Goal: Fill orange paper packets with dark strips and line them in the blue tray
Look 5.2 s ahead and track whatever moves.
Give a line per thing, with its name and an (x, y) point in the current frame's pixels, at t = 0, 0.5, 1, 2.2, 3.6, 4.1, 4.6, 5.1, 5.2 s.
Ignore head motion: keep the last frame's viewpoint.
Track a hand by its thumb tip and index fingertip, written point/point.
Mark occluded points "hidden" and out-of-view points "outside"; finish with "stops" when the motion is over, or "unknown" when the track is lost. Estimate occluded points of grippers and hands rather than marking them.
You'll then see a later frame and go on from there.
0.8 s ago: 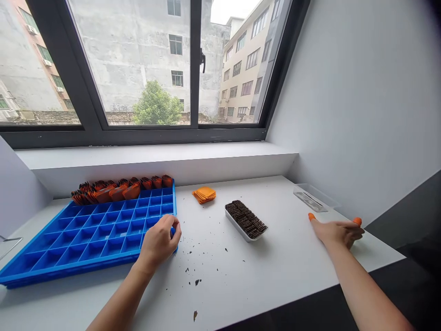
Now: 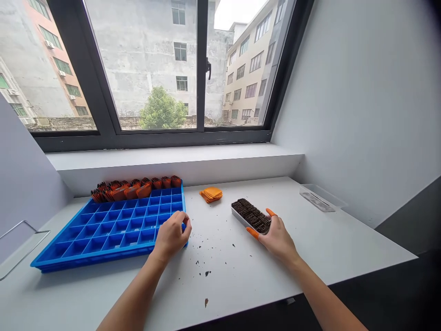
tub of dark strips: (251, 217) (257, 210) (257, 204) (264, 203) stops
right hand: (250, 225)/(268, 209) (261, 219)/(277, 190) (254, 211)/(270, 189) (268, 205)/(266, 202) (215, 193)/(212, 189) (213, 199)/(213, 200) (213, 201)/(219, 202) (213, 202)/(220, 194) (213, 200)/(220, 194)

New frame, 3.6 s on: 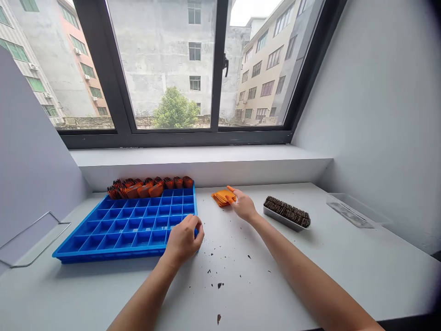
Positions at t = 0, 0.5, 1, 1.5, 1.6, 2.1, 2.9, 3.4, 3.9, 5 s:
orange paper packet: hidden (224, 196) (226, 199) (225, 200) (225, 200) (227, 207) (215, 234) (216, 237) (224, 241) (218, 226)
left hand: (199, 226)/(199, 231) (201, 228)/(201, 232) (200, 227)/(200, 231) (200, 226)/(200, 230) (200, 226)/(200, 230) (199, 225)/(200, 229) (208, 230)/(210, 240) (210, 235)/(211, 238) (221, 248)/(223, 237) (213, 228)/(217, 229)
right hand: (228, 196)/(225, 192) (226, 202)/(226, 203) (226, 204)/(232, 206) (225, 206)/(233, 197) (226, 204)/(233, 197) (230, 200)/(233, 202) (220, 230)/(224, 230) (214, 238)/(222, 238) (220, 250)/(234, 238) (287, 211)/(285, 211)

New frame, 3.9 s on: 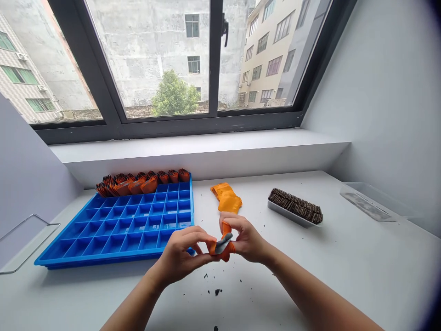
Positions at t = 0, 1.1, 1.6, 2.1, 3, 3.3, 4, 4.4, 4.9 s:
orange paper packet: (220, 247) (214, 229) (209, 228) (207, 228) (207, 229) (207, 228) (200, 214) (202, 216) (203, 219)
dark strip: hidden hidden hidden hidden (293, 202) (295, 194) (198, 201) (202, 203) (204, 209)
left hand: (217, 256)/(220, 243) (208, 232)/(213, 232) (206, 230)/(210, 230) (206, 229)/(208, 228) (206, 229)/(210, 227) (207, 229)/(209, 226) (198, 219)/(197, 215) (199, 223)/(197, 218) (201, 226)/(198, 220)
right hand: (215, 260)/(233, 242) (296, 206)/(293, 205) (295, 203)/(296, 206) unknown

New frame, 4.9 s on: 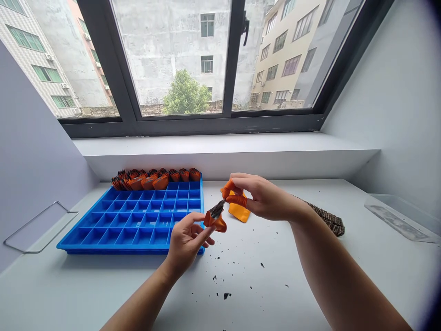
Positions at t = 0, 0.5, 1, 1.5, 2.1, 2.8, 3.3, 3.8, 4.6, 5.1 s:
orange paper packet: (216, 220) (216, 222) (212, 217) (211, 216) (214, 221) (219, 221) (216, 223) (172, 183) (159, 183) (160, 182)
dark strip: (218, 210) (217, 215) (211, 211) (207, 210) (210, 212) hidden hidden hidden hidden hidden
left hand: (214, 227)/(210, 221) (216, 231)/(212, 222) (212, 227)/(207, 221) (212, 229)/(206, 224) (217, 236)/(212, 232) (216, 234)/(210, 236) (217, 233)/(211, 233) (211, 233)/(210, 228) (212, 236)/(212, 230) (214, 237)/(213, 229)
right hand: (227, 197)/(226, 199) (224, 206)/(225, 208) (222, 217)/(221, 203) (214, 208)/(219, 210) (219, 208)/(222, 210) (238, 211)/(242, 214) (221, 215)/(225, 216) (183, 177)/(176, 180) (168, 181)/(162, 182) (166, 182)/(162, 182)

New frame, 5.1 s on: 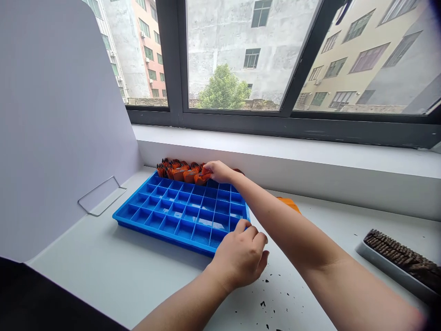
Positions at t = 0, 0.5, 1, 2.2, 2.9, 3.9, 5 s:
orange paper packet: hidden hidden (300, 232) (305, 231) (306, 271) (322, 292) (306, 259)
left hand: (265, 254)/(265, 245) (265, 254)/(266, 249) (264, 251)/(264, 247) (262, 244)/(265, 243) (290, 268)/(299, 259) (302, 285)/(321, 290) (290, 254)/(296, 254)
right hand: (206, 177)/(203, 176) (207, 176)/(206, 172) (264, 178)/(259, 184) (295, 235)/(315, 236) (304, 276)/(302, 271) (312, 303)/(327, 287) outside

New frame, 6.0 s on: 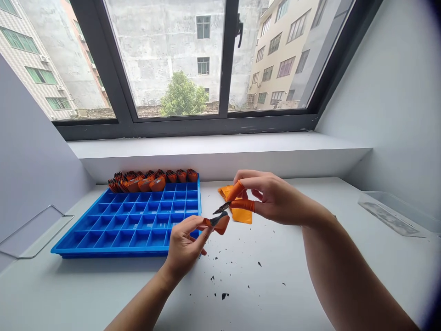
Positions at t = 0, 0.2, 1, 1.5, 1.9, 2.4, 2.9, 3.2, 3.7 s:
orange paper packet: (218, 224) (217, 224) (219, 223) (220, 220) (219, 219) (215, 217) stops
dark strip: (222, 209) (224, 208) (221, 217) (223, 214) (223, 214) (213, 210) (212, 209) (211, 209) hidden
right hand: (231, 204)/(230, 204) (236, 204)/(234, 203) (234, 211)/(233, 213) (235, 208)/(233, 209) (238, 208)/(236, 210) (223, 219)/(225, 213) (224, 214)/(221, 209) (220, 215)/(220, 210) (218, 221)/(217, 216)

